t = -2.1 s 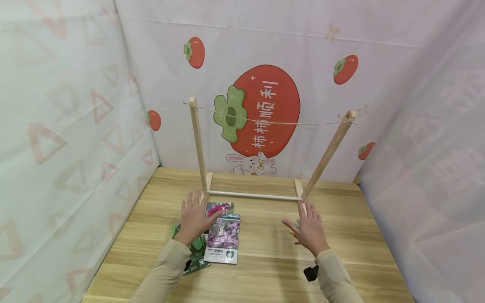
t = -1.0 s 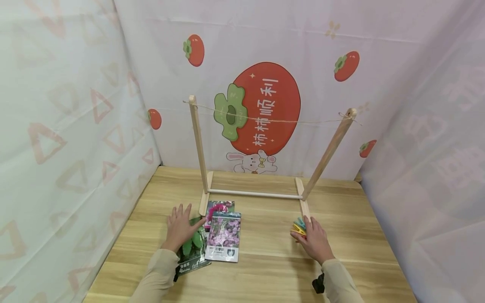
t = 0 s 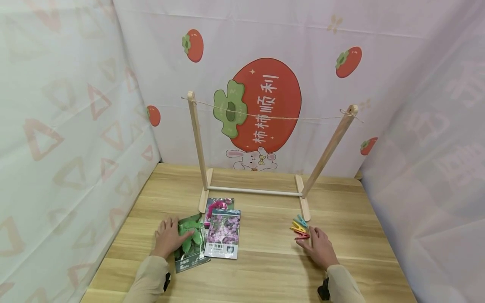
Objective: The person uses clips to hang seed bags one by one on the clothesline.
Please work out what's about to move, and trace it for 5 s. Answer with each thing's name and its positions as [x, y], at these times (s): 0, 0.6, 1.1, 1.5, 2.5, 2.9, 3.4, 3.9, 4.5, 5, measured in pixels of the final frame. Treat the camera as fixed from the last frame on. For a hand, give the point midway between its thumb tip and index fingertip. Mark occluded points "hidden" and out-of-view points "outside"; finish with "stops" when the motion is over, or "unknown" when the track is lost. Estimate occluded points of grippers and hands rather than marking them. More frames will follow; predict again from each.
green leaf seed packet: [190, 242] [190, 242] [190, 242] [190, 242] [190, 241] [188, 240] [186, 237] [184, 235] [183, 227] [189, 218]
red clothespin: [302, 237] [302, 237] [302, 237] [301, 236] [302, 232] [302, 233] [302, 232] [303, 232] [305, 225] [303, 216]
left hand: [184, 226] [179, 229] [177, 230] [175, 231] [175, 231] [173, 228] [171, 227] [169, 225] [166, 217] [176, 206]
right hand: [305, 235] [305, 237] [306, 238] [305, 238] [298, 235] [298, 235] [297, 234] [299, 233] [300, 223] [297, 215]

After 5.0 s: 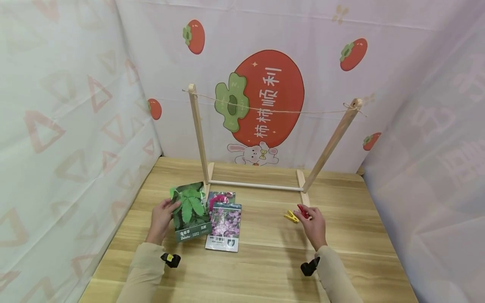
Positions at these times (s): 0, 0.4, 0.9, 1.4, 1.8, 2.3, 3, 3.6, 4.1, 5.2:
green leaf seed packet: [190, 212] [198, 206] [204, 203] [206, 199] [206, 196] [206, 189] [208, 175] [206, 161] [206, 149] [219, 138]
red clothespin: [304, 211] [302, 207] [299, 202] [297, 198] [294, 193] [291, 181] [292, 160] [289, 141] [282, 124] [248, 98]
left hand: [177, 200] [184, 195] [191, 192] [193, 187] [193, 184] [192, 178] [191, 165] [191, 149] [189, 137] [205, 124]
right hand: [297, 210] [296, 206] [295, 202] [296, 194] [293, 191] [290, 180] [292, 159] [288, 140] [282, 122] [250, 91]

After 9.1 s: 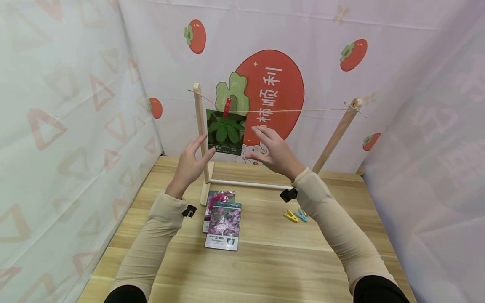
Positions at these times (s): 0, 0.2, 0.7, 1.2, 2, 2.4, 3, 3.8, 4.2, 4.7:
left hand: [211, 141] [211, 145] [214, 152] [215, 159] [217, 172] [219, 177] [219, 184] [219, 193] [220, 196] [220, 199]
right hand: [249, 142] [253, 146] [263, 155] [270, 163] [279, 180] [281, 185] [283, 192] [284, 202] [286, 206] [287, 212]

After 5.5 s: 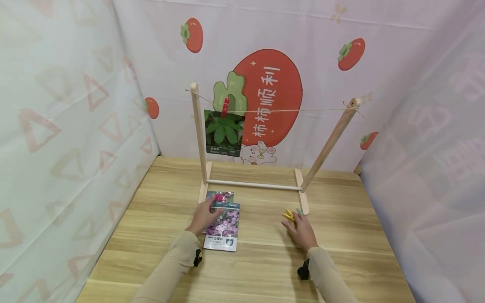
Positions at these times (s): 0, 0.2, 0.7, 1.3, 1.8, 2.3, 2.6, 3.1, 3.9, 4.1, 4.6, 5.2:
purple flower seed packet: [222, 227] [222, 227] [223, 227] [222, 230] [221, 231] [220, 231] [219, 232] [219, 232] [219, 226] [220, 223] [220, 218] [223, 211]
yellow clothespin: [289, 215] [289, 215] [287, 216] [286, 215] [286, 216] [287, 217] [288, 216] [290, 216] [289, 211] [289, 209] [288, 203] [288, 195]
left hand: [219, 205] [220, 206] [221, 208] [221, 213] [220, 213] [216, 211] [215, 214] [215, 215] [213, 209] [212, 206] [211, 200] [212, 194]
right hand: [288, 218] [287, 218] [284, 215] [283, 215] [282, 216] [284, 218] [285, 218] [286, 219] [285, 212] [286, 211] [284, 204] [284, 196]

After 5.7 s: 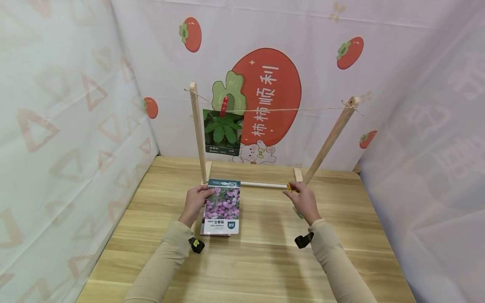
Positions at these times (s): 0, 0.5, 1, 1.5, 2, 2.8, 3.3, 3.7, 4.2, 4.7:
purple flower seed packet: [223, 207] [224, 204] [225, 198] [225, 194] [225, 189] [231, 177] [236, 172] [240, 168] [243, 160] [249, 153]
yellow clothespin: [289, 187] [288, 182] [290, 175] [291, 169] [292, 166] [297, 152] [297, 146] [300, 140] [298, 133] [296, 122]
left hand: [213, 189] [213, 187] [213, 182] [213, 179] [213, 173] [217, 161] [220, 155] [225, 151] [228, 141] [235, 135]
right hand: [285, 189] [285, 183] [287, 176] [288, 171] [290, 167] [296, 154] [298, 148] [299, 141] [300, 132] [300, 117]

